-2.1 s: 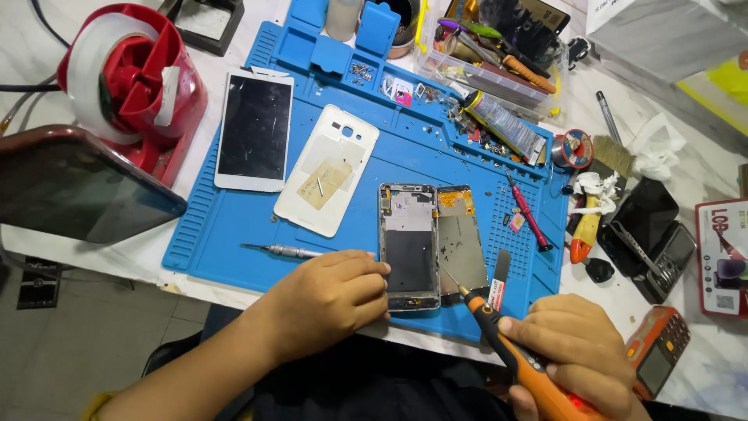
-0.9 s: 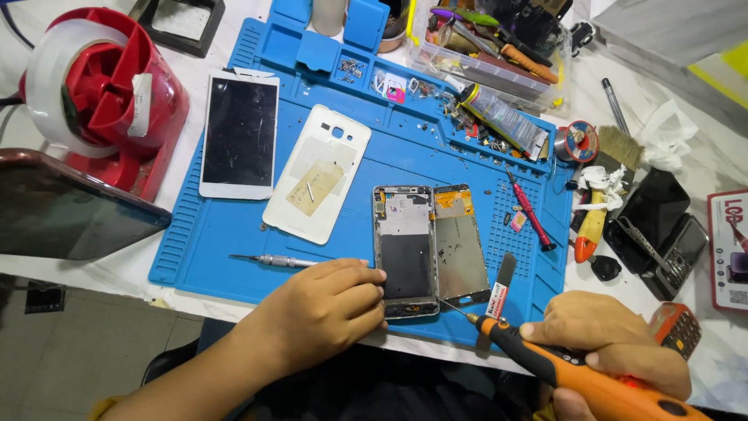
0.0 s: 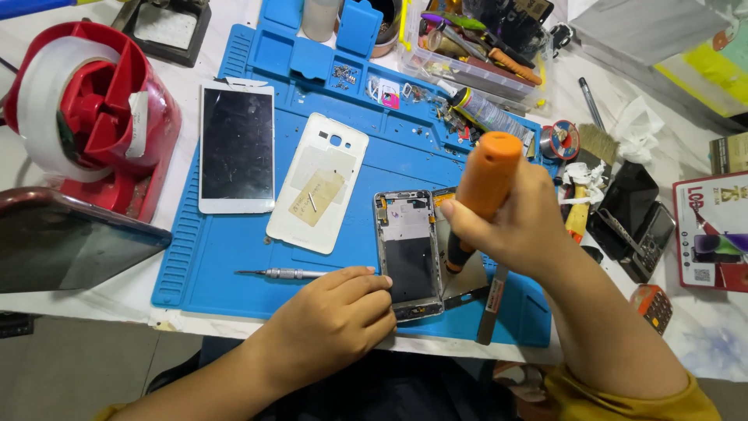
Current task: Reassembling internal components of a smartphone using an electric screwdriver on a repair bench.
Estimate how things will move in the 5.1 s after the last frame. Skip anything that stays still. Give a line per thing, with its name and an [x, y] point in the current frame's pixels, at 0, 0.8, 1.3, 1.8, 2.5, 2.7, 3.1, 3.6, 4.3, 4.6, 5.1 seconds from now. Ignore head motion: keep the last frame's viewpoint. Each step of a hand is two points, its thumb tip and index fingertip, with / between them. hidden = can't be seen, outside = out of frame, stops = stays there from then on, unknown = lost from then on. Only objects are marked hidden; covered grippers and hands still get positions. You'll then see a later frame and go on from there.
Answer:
orange and black electric rotary tool: [480, 196] [442, 178] [499, 187] [532, 224] [513, 229] [508, 232] [518, 229] [516, 229] [542, 228] [526, 231] [527, 230]
opened smartphone frame with attached display: [425, 254] [419, 250] [419, 247] [420, 244] [419, 238] stops
left hand: [387, 300]/[381, 320] [389, 300]/[378, 319] [388, 298]/[375, 320] [387, 293]/[376, 315] [398, 290]/[411, 288] [396, 287]/[419, 285] [397, 291]/[414, 287] [395, 290]/[412, 288] [397, 293]/[413, 288] [396, 291]/[412, 288] [393, 288]/[411, 289]
right hand: [446, 205]/[474, 196] [414, 182]/[439, 168] [477, 172]/[492, 167] [534, 202]/[541, 203] [510, 217]/[517, 210] [506, 224]/[511, 216] [516, 220]/[522, 212] [515, 220]/[519, 212] [541, 218]/[544, 210] [526, 223]/[530, 213] [528, 218]/[531, 212]

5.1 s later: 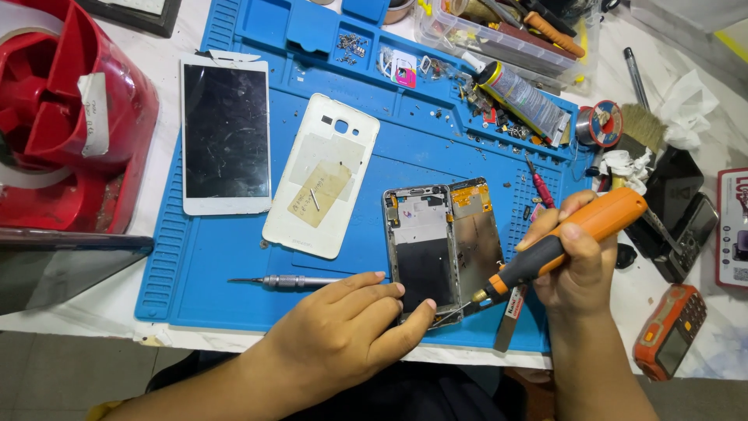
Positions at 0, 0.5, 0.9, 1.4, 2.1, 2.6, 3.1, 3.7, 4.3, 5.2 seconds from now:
orange and black electric rotary tool: [563, 240] [554, 238] [547, 234] [545, 233] [542, 234] stops
right hand: [567, 227]/[569, 218] [553, 225]/[556, 217] [547, 219]/[549, 211] [544, 219]/[547, 212] [542, 221]/[545, 213] [542, 218]/[545, 210] [545, 216]/[547, 209] [542, 216]/[544, 211] stops

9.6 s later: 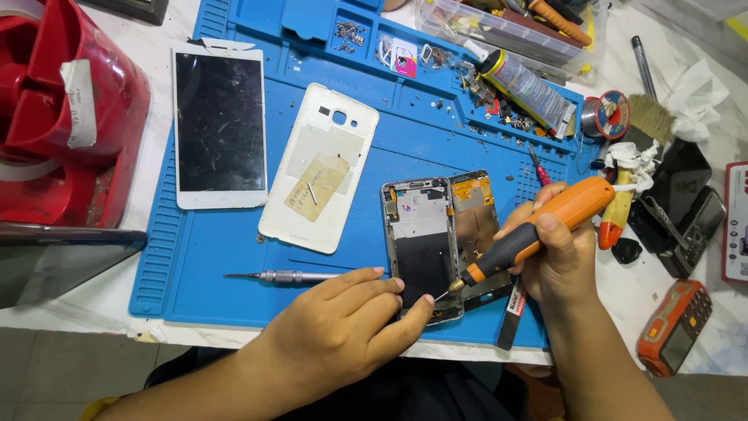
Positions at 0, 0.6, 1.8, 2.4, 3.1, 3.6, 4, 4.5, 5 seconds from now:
orange and black electric rotary tool: [539, 229] [541, 233] [539, 233] [537, 233] [537, 234] [536, 234] [584, 220] [576, 222] [574, 221]
right hand: [541, 218]/[542, 206] [546, 220]/[545, 208] [537, 222]/[541, 210] [538, 224]/[542, 210] [536, 223]/[539, 211] [536, 224]/[539, 210] [591, 202]/[584, 196] [575, 202]/[576, 194] [572, 202]/[575, 195]

